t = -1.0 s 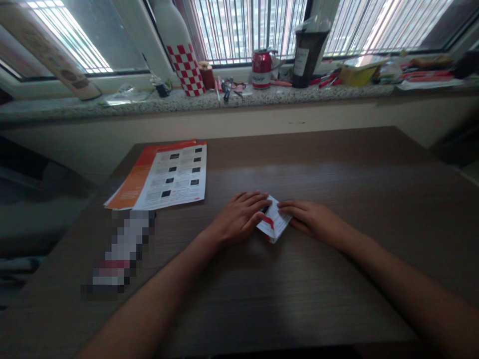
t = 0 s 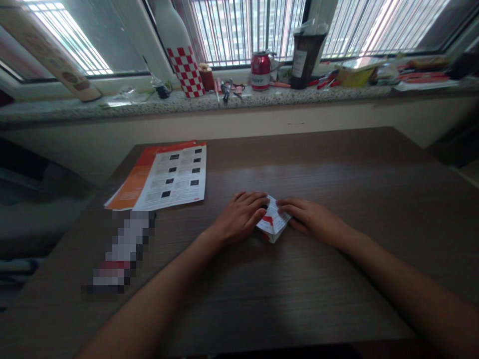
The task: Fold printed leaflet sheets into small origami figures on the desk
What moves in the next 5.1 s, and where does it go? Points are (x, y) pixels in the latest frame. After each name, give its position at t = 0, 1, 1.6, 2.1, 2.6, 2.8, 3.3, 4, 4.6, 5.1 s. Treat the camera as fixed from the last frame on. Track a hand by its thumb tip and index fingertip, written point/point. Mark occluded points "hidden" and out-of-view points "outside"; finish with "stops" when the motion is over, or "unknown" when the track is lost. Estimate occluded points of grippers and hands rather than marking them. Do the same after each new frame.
left hand: (267, 212)/(272, 203) (265, 230)/(272, 214) (265, 232)/(272, 216) (266, 233)/(271, 219) (266, 228)/(266, 220) stops
right hand: (288, 221)/(278, 215) (287, 222)/(275, 212) (287, 226)/(273, 213) (283, 226)/(270, 214) (281, 227)/(268, 217) (281, 227)/(268, 218) (278, 228)/(274, 225) (274, 228)/(276, 225) (275, 227)/(274, 224) (279, 231)/(275, 229)

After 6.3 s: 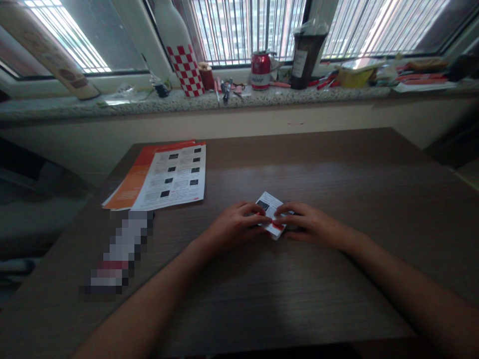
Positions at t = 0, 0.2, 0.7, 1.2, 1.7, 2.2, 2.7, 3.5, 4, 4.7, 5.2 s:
left hand: (264, 229)/(270, 224) (263, 226)/(269, 222) (258, 212)/(263, 208) (257, 206)/(259, 204) (261, 216)/(265, 211) (265, 218)/(264, 214) (265, 214)/(264, 210) (260, 210)/(263, 208) (261, 210)/(265, 207) (266, 227)/(274, 210) (265, 225)/(275, 212)
right hand: (287, 235)/(274, 226) (287, 230)/(275, 223) (292, 214)/(285, 208) (287, 207)/(284, 203) (284, 211)/(281, 211) (275, 218)/(273, 211) (276, 214)/(272, 206) (277, 217)/(266, 206) (274, 219)/(262, 211) (282, 214)/(270, 201) (281, 218)/(271, 204)

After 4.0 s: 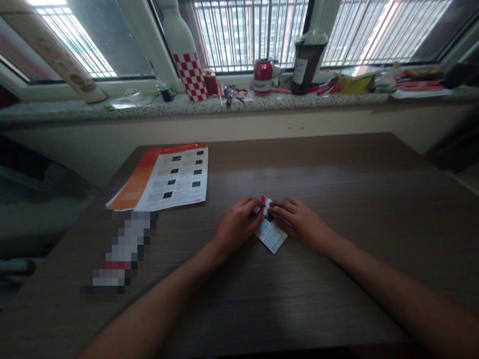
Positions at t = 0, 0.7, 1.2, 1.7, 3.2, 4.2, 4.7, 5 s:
small folded white and red leaflet: (271, 225) (274, 224) (273, 223) (272, 217) (273, 215) (278, 213) (280, 214) (284, 212)
left hand: (262, 212)/(266, 209) (267, 229)/(275, 213) (266, 227)/(276, 214) (272, 232)/(277, 212) (272, 229)/(276, 207) (267, 231)/(277, 226) (271, 244)/(281, 229) (269, 242)/(281, 229)
right hand: (275, 221)/(263, 213) (283, 216)/(271, 203) (282, 220)/(272, 206) (281, 217)/(276, 201) (275, 221)/(270, 196) (281, 219)/(276, 194) (281, 223)/(277, 194) (291, 227)/(283, 196)

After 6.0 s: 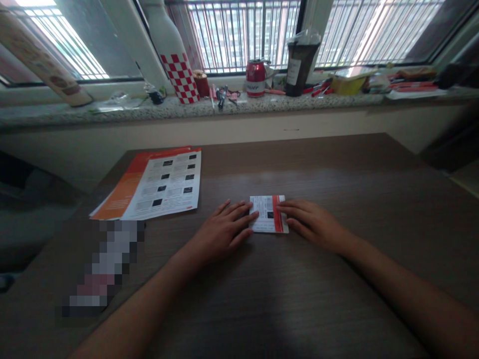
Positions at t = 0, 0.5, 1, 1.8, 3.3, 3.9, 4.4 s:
small folded white and red leaflet: (269, 214) (268, 221) (266, 221) (267, 220) (268, 218) (266, 218) (255, 213)
left hand: (252, 232)/(260, 216) (252, 224)/(258, 208) (252, 229)/(257, 204) (249, 233)/(253, 204) (251, 235)/(251, 203) (262, 243)/(272, 224) (259, 234)/(265, 219)
right hand: (289, 222)/(276, 211) (282, 223)/(275, 207) (280, 235)/(273, 206) (283, 235)/(274, 207) (280, 220)/(273, 204) (281, 219)/(275, 204) (280, 225)/(274, 223)

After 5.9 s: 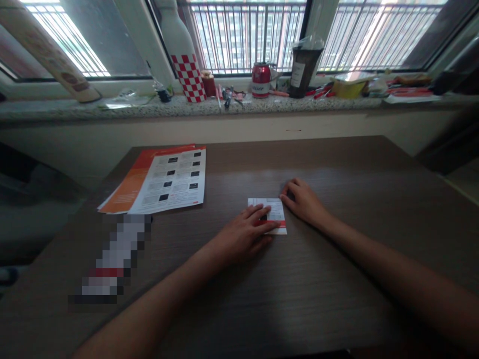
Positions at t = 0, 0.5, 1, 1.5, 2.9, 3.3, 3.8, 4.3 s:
left hand: (271, 240)/(279, 226) (272, 237)/(279, 220) (273, 236)/(276, 214) (267, 237)/(275, 216) (263, 231)/(271, 226) (255, 229)/(260, 225) (257, 223)/(258, 223) (254, 218)/(248, 222)
right hand: (282, 195)/(284, 197) (283, 194)/(283, 197) (288, 232)/(278, 213) (289, 238)/(279, 214) (282, 229)/(276, 227) (284, 223)/(278, 224) (285, 220)/(283, 223) (281, 209)/(284, 215)

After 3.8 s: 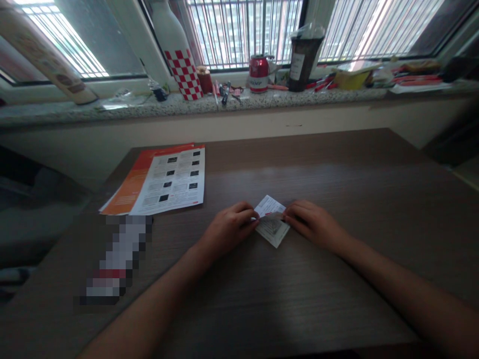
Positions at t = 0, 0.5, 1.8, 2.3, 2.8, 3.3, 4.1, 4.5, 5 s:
small folded white and red leaflet: (271, 220) (271, 220) (275, 226) (277, 232) (276, 232) (277, 232) (277, 231) (278, 230) (277, 225)
left hand: (258, 222)/(258, 222) (254, 217)/(249, 221) (258, 220)/(267, 215) (261, 220)/(265, 214) (254, 214)/(251, 215) (255, 212)/(251, 214) (258, 217)/(266, 217) (265, 236)/(272, 224) (270, 235)/(276, 217)
right hand: (286, 219)/(284, 222) (282, 207)/(285, 214) (278, 208)/(273, 208) (277, 215)/(279, 208) (279, 214)/(280, 209) (280, 210)/(281, 210) (280, 210)/(282, 209) (280, 208)/(282, 208) (282, 204)/(284, 205)

